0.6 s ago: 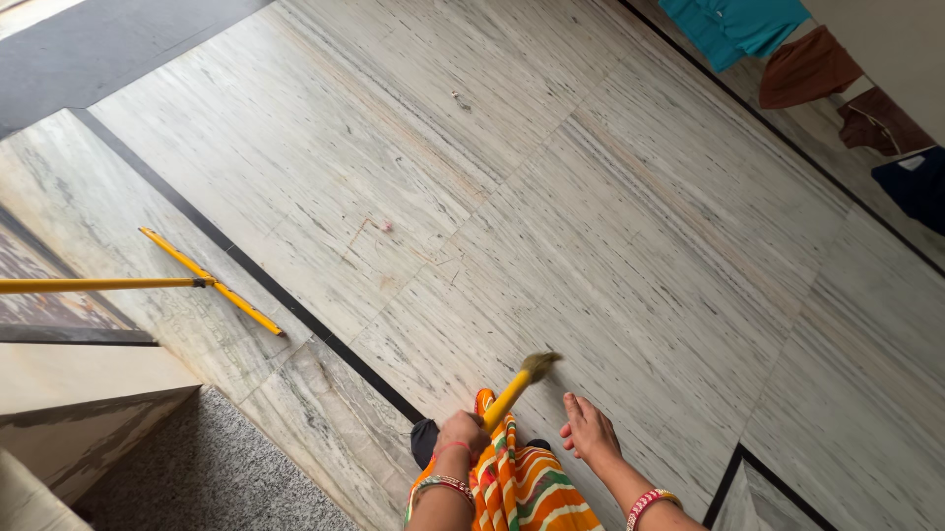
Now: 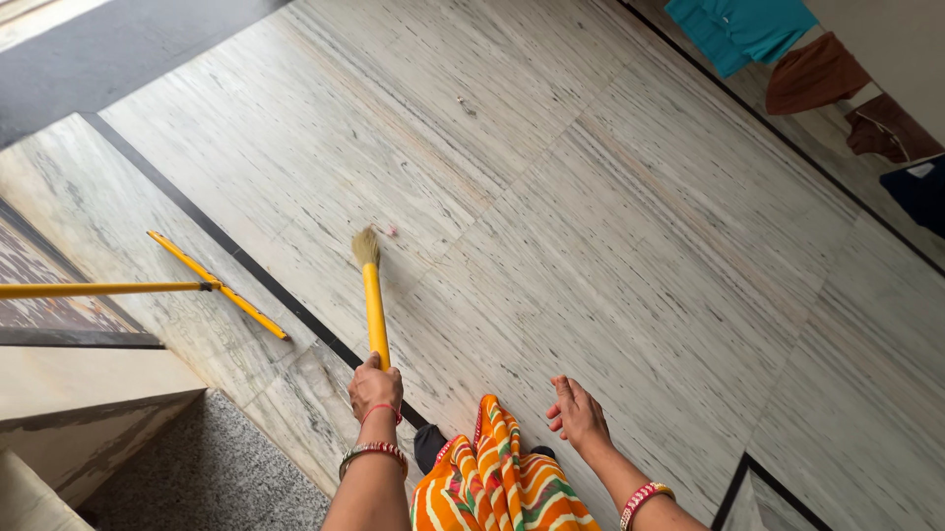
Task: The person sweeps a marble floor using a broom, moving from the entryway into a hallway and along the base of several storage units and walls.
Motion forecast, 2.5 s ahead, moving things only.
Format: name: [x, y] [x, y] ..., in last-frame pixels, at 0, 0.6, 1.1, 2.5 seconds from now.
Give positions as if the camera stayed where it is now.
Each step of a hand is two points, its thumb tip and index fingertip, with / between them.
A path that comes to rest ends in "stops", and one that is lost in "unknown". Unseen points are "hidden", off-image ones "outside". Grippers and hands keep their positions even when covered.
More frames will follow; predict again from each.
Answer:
grass broom with yellow handle: [372, 292] [530, 377] [388, 290] [395, 226]
left hand: [391, 371]/[375, 355] [512, 421]/[510, 411] [404, 354]/[388, 342] [422, 292]/[405, 289]
right hand: [559, 375]/[551, 384] [597, 402]/[592, 412] [569, 375]/[563, 385] [559, 260]/[554, 278]

